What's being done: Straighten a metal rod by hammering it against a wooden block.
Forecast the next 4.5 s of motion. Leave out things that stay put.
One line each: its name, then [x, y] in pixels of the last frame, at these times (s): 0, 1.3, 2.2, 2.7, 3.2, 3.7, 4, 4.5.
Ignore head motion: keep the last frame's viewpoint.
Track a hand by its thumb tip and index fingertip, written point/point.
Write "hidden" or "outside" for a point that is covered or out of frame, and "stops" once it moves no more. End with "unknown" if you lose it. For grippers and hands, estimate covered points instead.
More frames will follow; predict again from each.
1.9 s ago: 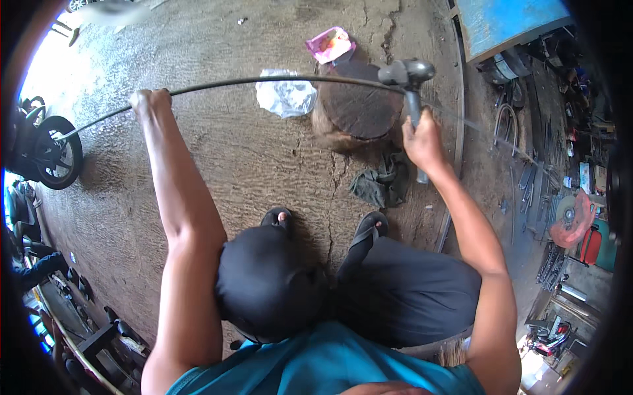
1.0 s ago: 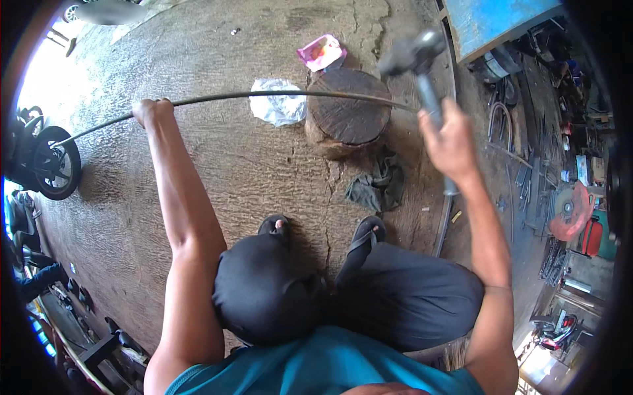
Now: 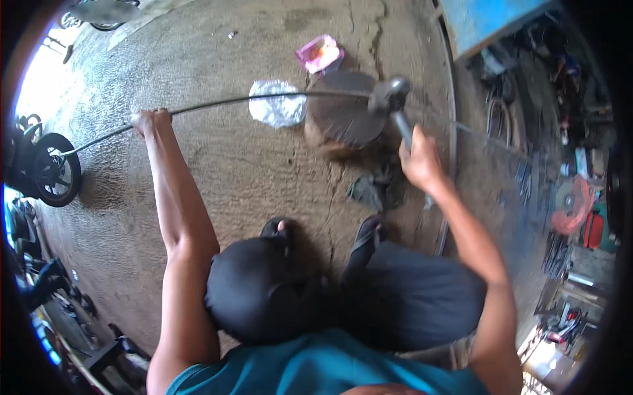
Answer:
long thin metal rod: [318, 93] [344, 106] [328, 107] [327, 104] [333, 103] [348, 106] [361, 112] [355, 107]
steel ball-peen hammer: [401, 120] [414, 135] [405, 113] [413, 116] [403, 147] [402, 143] [409, 160] [405, 126]
left hand: [133, 118]/[140, 111] [181, 109]/[201, 98] [163, 111]/[175, 107] [167, 107]/[181, 106] [180, 99]/[190, 96] [329, 80]/[305, 64] [341, 88]/[319, 71] [333, 86]/[320, 76]
right hand: [404, 142]/[413, 138] [407, 153]/[413, 160] [407, 134]/[415, 131] [415, 139]/[419, 142] [404, 172]/[408, 165] [391, 166]/[403, 172] [387, 166]/[392, 178] [385, 136]/[393, 146]

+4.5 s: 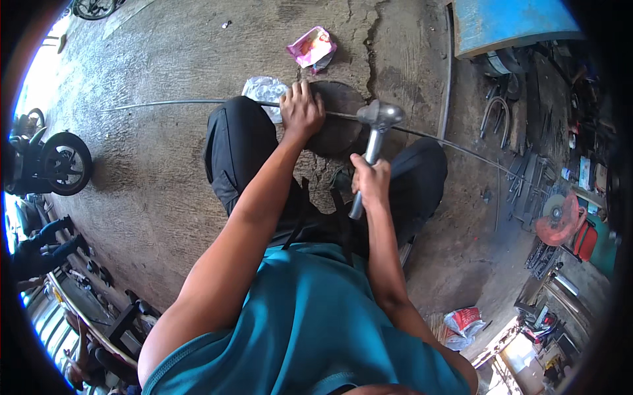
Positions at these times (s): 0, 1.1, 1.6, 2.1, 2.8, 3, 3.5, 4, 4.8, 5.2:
long thin metal rod: [336, 115] [334, 111] [333, 111] [334, 111] [342, 101] [337, 101] [333, 104] [333, 106] [323, 99] [326, 100]
steel ball-peen hammer: [374, 145] [367, 152] [502, 174] [374, 173] [350, 165] [334, 160] [322, 159] [333, 156] [371, 185] [378, 158]
left hand: [317, 94]/[305, 83] [320, 92]/[305, 77] [317, 94]/[307, 78] [327, 95]/[309, 73] [279, 100]/[272, 98] [275, 101]/[272, 99] [284, 100]/[277, 100] [265, 100]/[261, 98] [237, 93]/[239, 91] [280, 83]/[274, 87]
right hand: [354, 154]/[360, 163] [350, 162]/[355, 173] [438, 133]/[447, 141] [358, 175]/[363, 180] [352, 155]/[350, 160] [343, 148]/[337, 155] [338, 146]/[328, 152] [339, 144]/[336, 151] [372, 215]/[364, 195] [366, 151]/[369, 168]

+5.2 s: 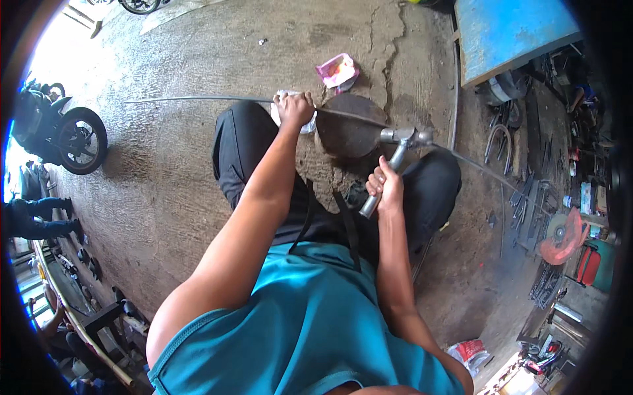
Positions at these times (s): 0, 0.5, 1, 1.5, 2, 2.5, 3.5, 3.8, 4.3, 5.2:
long thin metal rod: [348, 116] [351, 117] [346, 116] [345, 112] [345, 111] [344, 110] [346, 104] [345, 104] [343, 107] [339, 107]
steel ball-peen hammer: [396, 161] [392, 144] [385, 75] [351, 115] [347, 132] [274, 90] [355, 144] [367, 102] [372, 16] [377, 39]
left hand: [310, 95]/[303, 100] [306, 104]/[303, 105] [308, 103]/[307, 101] [312, 101]/[308, 93] [311, 98]/[304, 86] [312, 100]/[304, 84] [315, 98]/[310, 93] [318, 94]/[311, 94] [317, 99]/[315, 97] [317, 100]/[317, 98]
right hand: [386, 154]/[387, 171] [377, 151]/[381, 163] [394, 111]/[404, 121] [348, 137]/[356, 139] [342, 153]/[349, 154] [380, 87]/[392, 90] [350, 161]/[360, 160] [378, 123]/[392, 122] [443, 63]/[459, 68] [415, 92]/[427, 92]

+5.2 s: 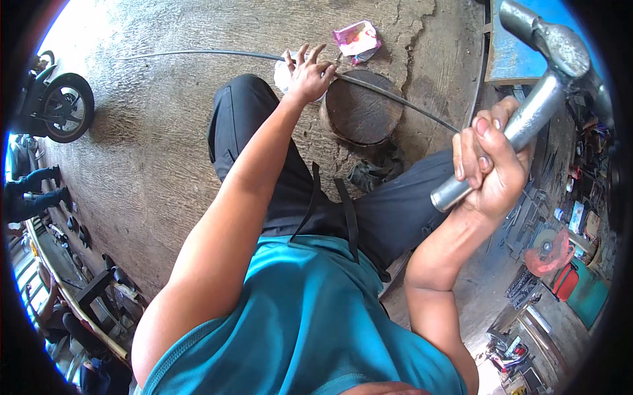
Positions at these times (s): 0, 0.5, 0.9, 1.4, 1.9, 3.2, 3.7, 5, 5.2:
long thin metal rod: [356, 81] [360, 83] [355, 82] [357, 76] [343, 69] outside outside [375, 45] [363, 72]
steel ball-peen hammer: [529, 117] [406, 109] [387, 113] [413, 153] [389, 162] [380, 165] stops
left hand: [334, 70]/[333, 67] [336, 71]/[338, 59] [337, 73]/[339, 58] [334, 70]/[322, 40] [269, 49]/[276, 45] outside outside outside [238, 29]/[242, 30]
right hand: [478, 120]/[490, 124] [385, 137]/[397, 138] [366, 133]/[378, 134] [392, 151]/[401, 160] [375, 163]/[378, 166] [453, 51]/[457, 51] [423, 32]/[428, 30] [475, 117]/[481, 132] [471, 137]/[477, 150]

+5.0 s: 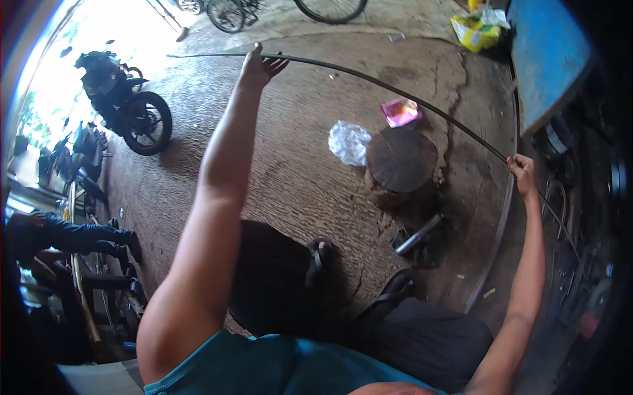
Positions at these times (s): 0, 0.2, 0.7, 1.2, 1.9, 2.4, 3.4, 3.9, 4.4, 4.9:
long thin metal rod: [404, 96] [401, 130] [402, 151] [401, 150] [402, 151] [398, 150] [382, 148] [383, 146] [393, 149] [394, 153]
steel ball-peen hammer: [423, 231] [423, 231] [423, 231] [423, 231] [448, 228] [463, 201] [422, 160] [424, 124] [414, 52] [431, 154]
left hand: [261, 47]/[269, 51] [300, 91]/[304, 93] [331, 118]/[334, 125] [356, 125]/[342, 130] [353, 134]/[345, 134] [352, 137]/[342, 133] [351, 138]/[340, 136] [352, 139]/[342, 134] [357, 136]/[343, 141] [349, 146]/[341, 142]
right hand: [508, 156]/[518, 173] [513, 189]/[521, 202] [517, 207]/[523, 219] [417, 230]/[417, 248] [443, 234]/[443, 236] [461, 226]/[461, 220] [427, 162]/[425, 183] [433, 128]/[430, 155] [452, 42]/[442, 83] [440, 161]/[435, 184]

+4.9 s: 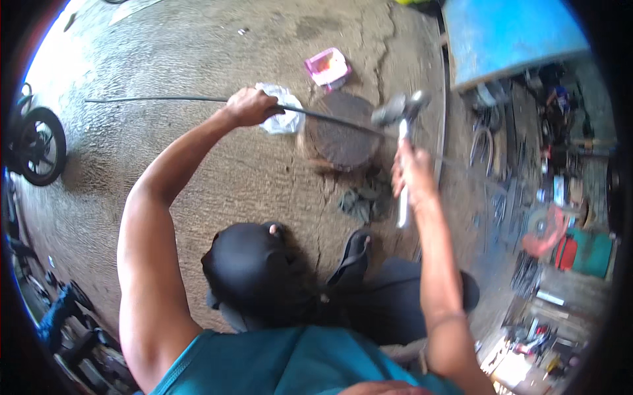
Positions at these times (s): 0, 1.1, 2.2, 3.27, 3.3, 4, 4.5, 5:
long thin metal rod: [334, 119] [330, 117] [331, 114] [329, 112] [329, 111] [338, 73] [333, 89] [322, 90]
steel ball-peen hammer: [405, 138] [372, 144] [384, 189] [370, 212] stops
left hand: [281, 118]/[270, 112] [276, 103]/[264, 104] [243, 100]/[246, 79] [189, 75]/[199, 86] [190, 74]/[200, 84] [158, 56]/[166, 44] [165, 59]/[172, 46] [160, 69]/[168, 63]
right hand: [404, 138]/[400, 161] [363, 144]/[370, 162] [375, 182]/[371, 195] [419, 143]/[422, 142] [420, 143]/[421, 141] [430, 122]/[430, 118] [424, 135]/[424, 132] [411, 129]/[411, 132]

